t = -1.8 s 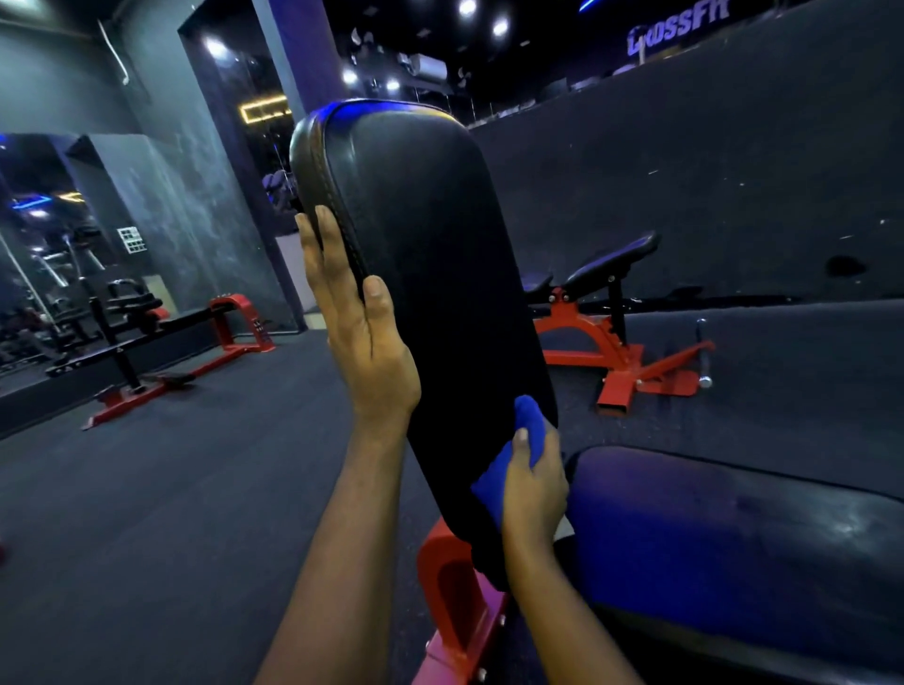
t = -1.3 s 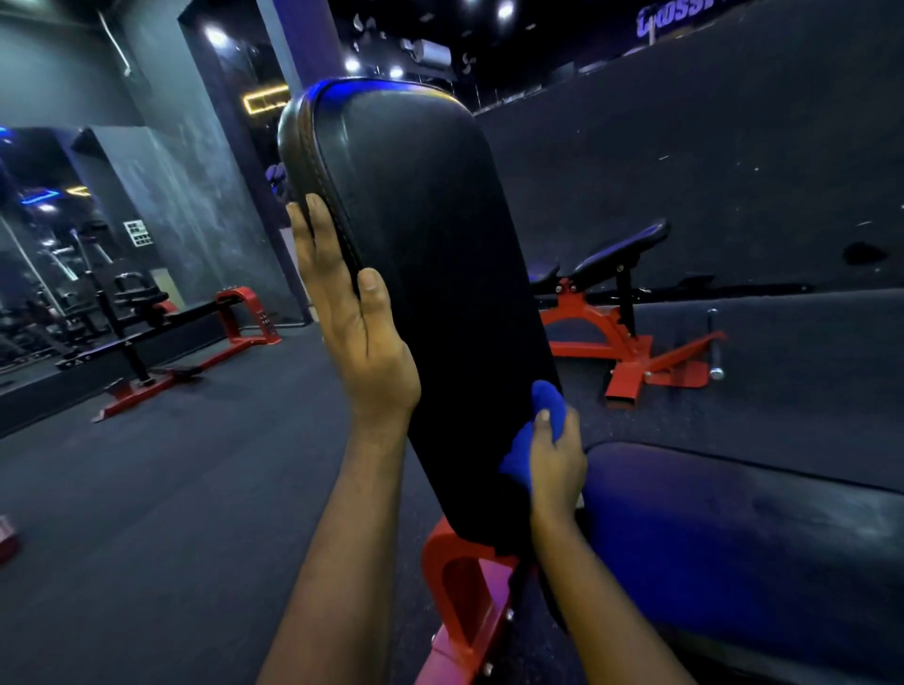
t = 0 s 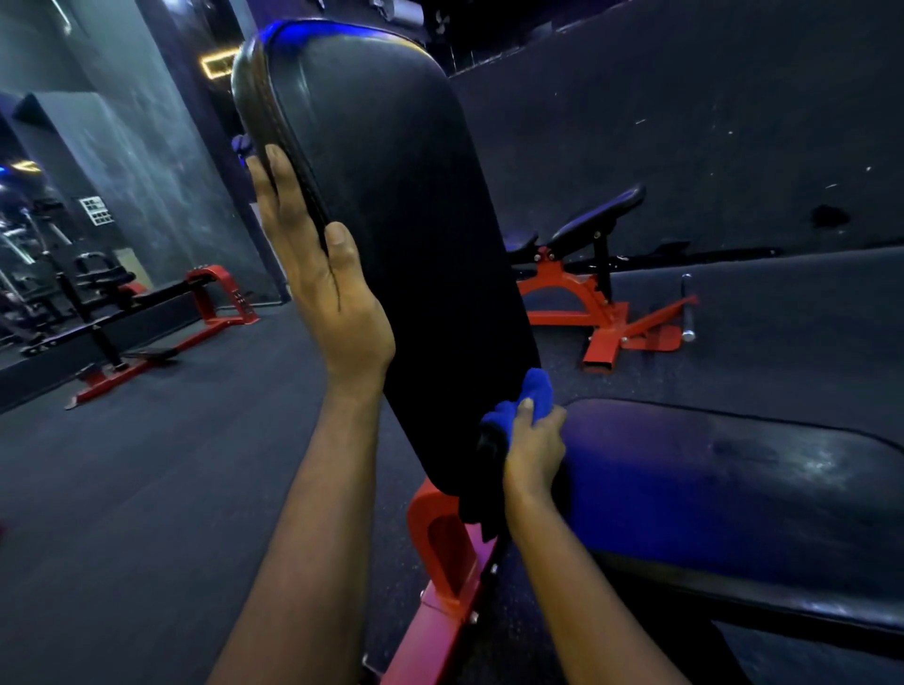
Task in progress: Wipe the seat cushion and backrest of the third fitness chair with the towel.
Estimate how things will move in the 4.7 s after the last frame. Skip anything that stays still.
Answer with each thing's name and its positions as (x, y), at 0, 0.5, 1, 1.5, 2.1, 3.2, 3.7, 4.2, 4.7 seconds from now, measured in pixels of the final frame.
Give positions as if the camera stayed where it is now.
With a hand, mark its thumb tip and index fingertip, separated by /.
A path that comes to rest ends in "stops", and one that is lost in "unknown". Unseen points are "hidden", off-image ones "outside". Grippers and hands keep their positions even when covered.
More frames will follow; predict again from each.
blue microfiber towel: (506, 431) (533, 358) (533, 342) (508, 268) (466, 147) (372, 79) (352, 61) (300, 117) (321, 163)
left hand: (324, 227)/(281, 178) (322, 230)/(280, 179) (327, 230)/(282, 174) (328, 228)/(279, 170) (328, 225)/(277, 159) (271, 141)/(244, 87) (196, 144)/(203, 102) (79, 136)/(120, 119) (83, 90)/(131, 74)
right hand: (531, 403)/(539, 417) (528, 320)/(529, 324) (524, 302)/(512, 306) (510, 219)/(504, 227) (470, 84)/(468, 98) outside outside/(279, 1) (177, 87)/(201, 80) (222, 146)/(205, 77)

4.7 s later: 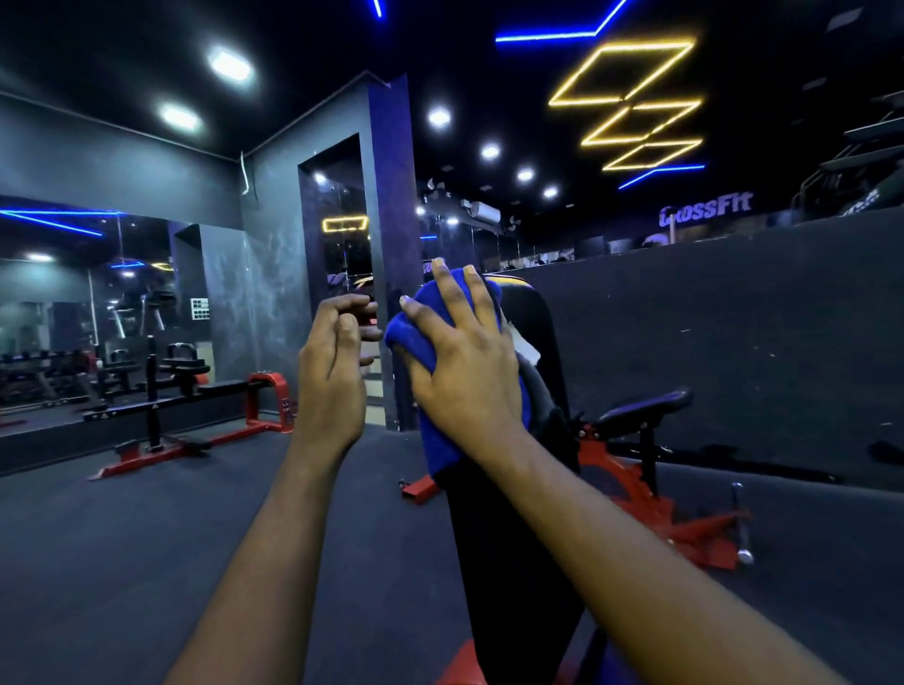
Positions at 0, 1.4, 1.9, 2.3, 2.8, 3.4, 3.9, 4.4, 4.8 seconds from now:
blue microfiber towel: (466, 367) (484, 489) (500, 572) (495, 556) (506, 603) (518, 644) outside (635, 590) (705, 466)
left hand: (349, 312)/(373, 303) (421, 311)/(436, 299) (476, 351)/(441, 309) (467, 363)/(434, 314) (467, 393)/(430, 329) (477, 433)/(434, 382) (484, 439)/(436, 389) (584, 470)/(598, 460) (669, 390)/(665, 395)
right hand: (407, 348)/(408, 305) (460, 488)/(444, 419) (477, 572)/(471, 489) (467, 544)/(471, 466) (475, 600)/(494, 512) (565, 578)/(599, 566) (567, 657)/(572, 677) (649, 515)/(639, 528) (707, 404)/(704, 402)

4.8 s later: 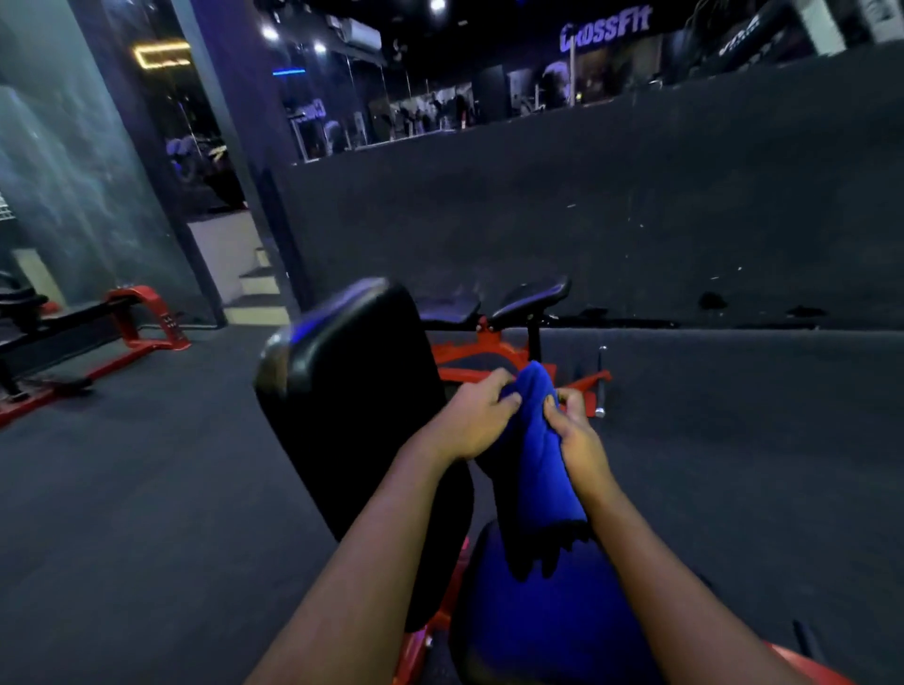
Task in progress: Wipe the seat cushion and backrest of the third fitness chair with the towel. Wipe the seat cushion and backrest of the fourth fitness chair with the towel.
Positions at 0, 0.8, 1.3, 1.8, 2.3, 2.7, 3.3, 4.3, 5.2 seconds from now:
blue microfiber towel: (537, 466) outside hidden hidden outside outside outside (118, 218) (240, 234)
left hand: (513, 398)/(512, 397) outside unknown
right hand: (543, 408)/(541, 406) outside unknown

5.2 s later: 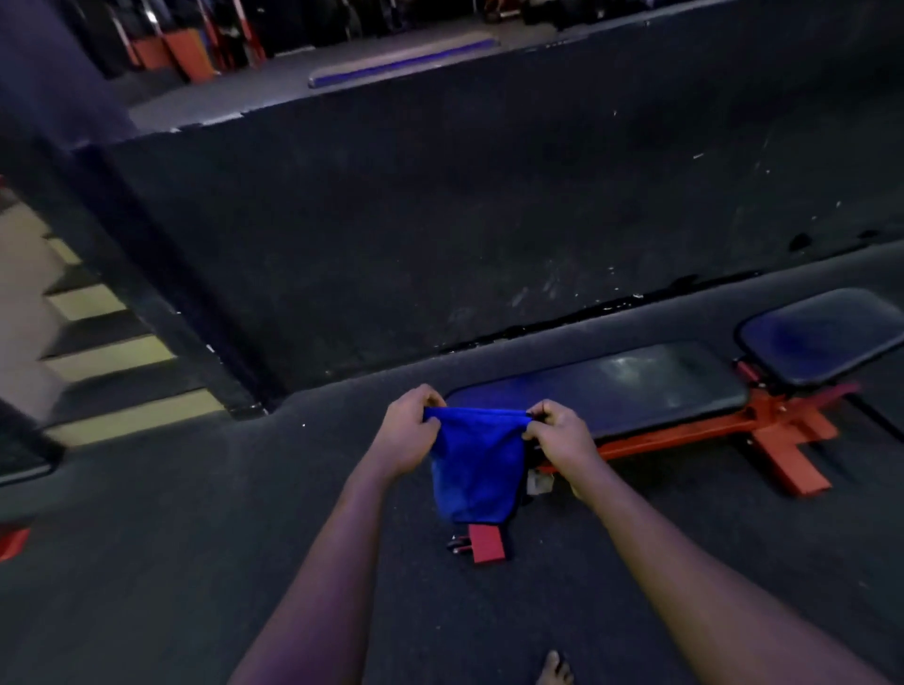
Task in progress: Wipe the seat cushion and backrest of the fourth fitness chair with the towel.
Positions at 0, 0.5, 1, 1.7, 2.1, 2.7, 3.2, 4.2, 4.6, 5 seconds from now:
blue microfiber towel: (476, 463) (462, 417) (466, 415) (482, 426) (481, 433) (479, 429) (467, 429) (462, 424) (455, 416) (466, 420)
left hand: (427, 419)/(442, 413) (441, 381)/(449, 384) (469, 389)/(473, 378) (498, 436)/(508, 417) (488, 453)/(505, 432) (481, 450)/(505, 435) (454, 449)/(480, 451) (449, 433)/(463, 448) (443, 426)/(457, 439) (455, 429)/(469, 442)
right hand: (526, 437)/(522, 425) (496, 420)/(497, 409) (496, 430)/(500, 424) (514, 457)/(516, 461) (515, 459)/(515, 457) (468, 470)/(481, 469) (451, 467)/(467, 472) stops

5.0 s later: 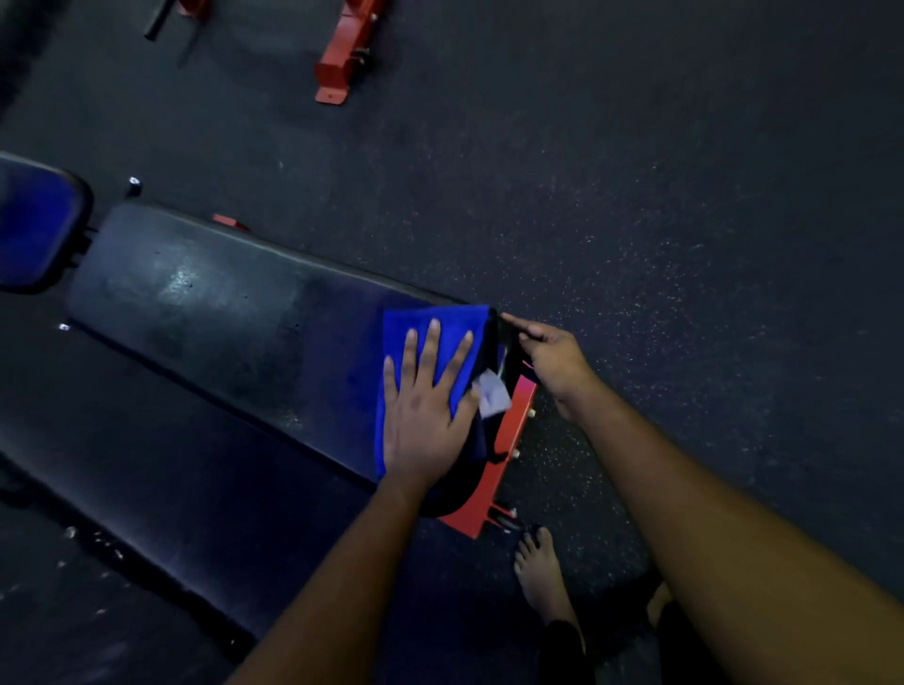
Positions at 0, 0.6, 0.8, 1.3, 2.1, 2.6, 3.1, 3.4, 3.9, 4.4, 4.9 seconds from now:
blue microfiber towel: (435, 393) (431, 416) (411, 349) (405, 356) (405, 455) (386, 454) (367, 427) (388, 430) (412, 412) (421, 410) (400, 359)
left hand: (469, 393)/(459, 339) (473, 396)/(453, 348) (451, 330)/(436, 288) (443, 331)/(424, 290) (438, 417)/(389, 395) (396, 405)/(347, 407) (396, 396)/(361, 359) (417, 382)/(363, 368) (421, 363)/(385, 360) (343, 481)/(324, 468) (339, 478)/(309, 470)
right hand: (522, 342)/(503, 325) (522, 344)/(500, 325) (518, 339)/(500, 322) (514, 329)/(500, 321) (511, 317)/(505, 324) (494, 295)/(494, 327) (491, 295)/(488, 334) (492, 297)/(491, 331) (493, 304)/(492, 323) (376, 437)/(353, 390) (365, 372)/(344, 333)

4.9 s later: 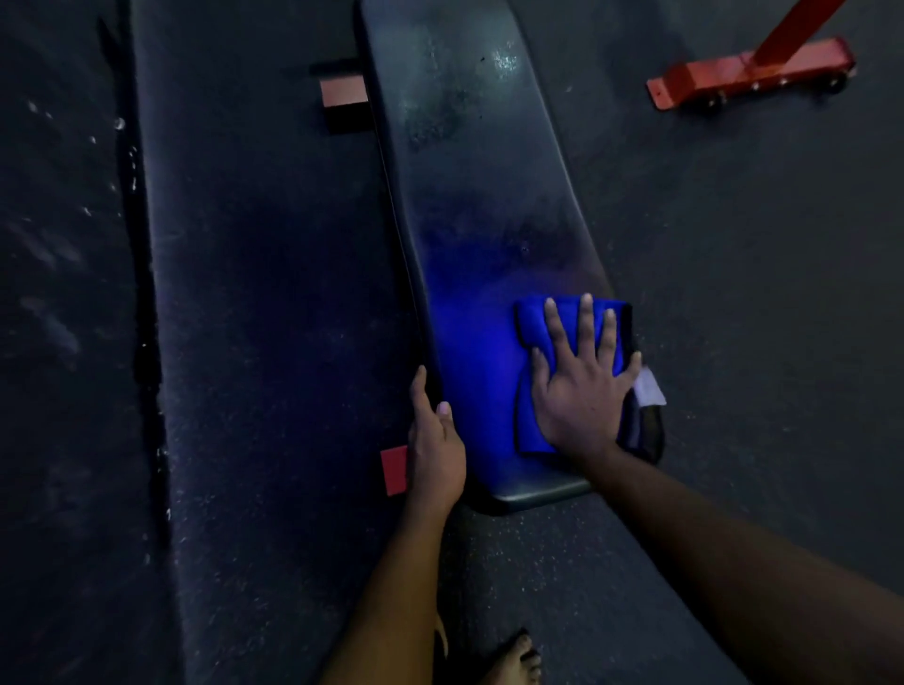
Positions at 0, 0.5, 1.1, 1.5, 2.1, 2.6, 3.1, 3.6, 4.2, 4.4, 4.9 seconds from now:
blue microfiber towel: (576, 377) (599, 394) (588, 312) (581, 283) (541, 321) (485, 332) (472, 328) (475, 323) (555, 307) (562, 277) (557, 254)
left hand: (445, 399)/(424, 363) (433, 353)/(416, 337) (430, 351)/(415, 334) (434, 352)/(414, 337) (427, 358)/(419, 346) (413, 372)/(425, 374) (409, 369)/(418, 371) (418, 367)/(409, 366) (416, 282)/(408, 296) (418, 276)/(409, 291) (401, 251)/(404, 270)
right hand: (541, 352)/(560, 309) (574, 368)/(606, 329) (567, 289)/(596, 252) (550, 265)/(564, 225) (503, 311)/(504, 264) (452, 339)/(439, 291) (436, 335)/(418, 292) (444, 328)/(425, 285) (523, 300)/(523, 251) (532, 261)/(546, 218) (529, 238)/(548, 201)

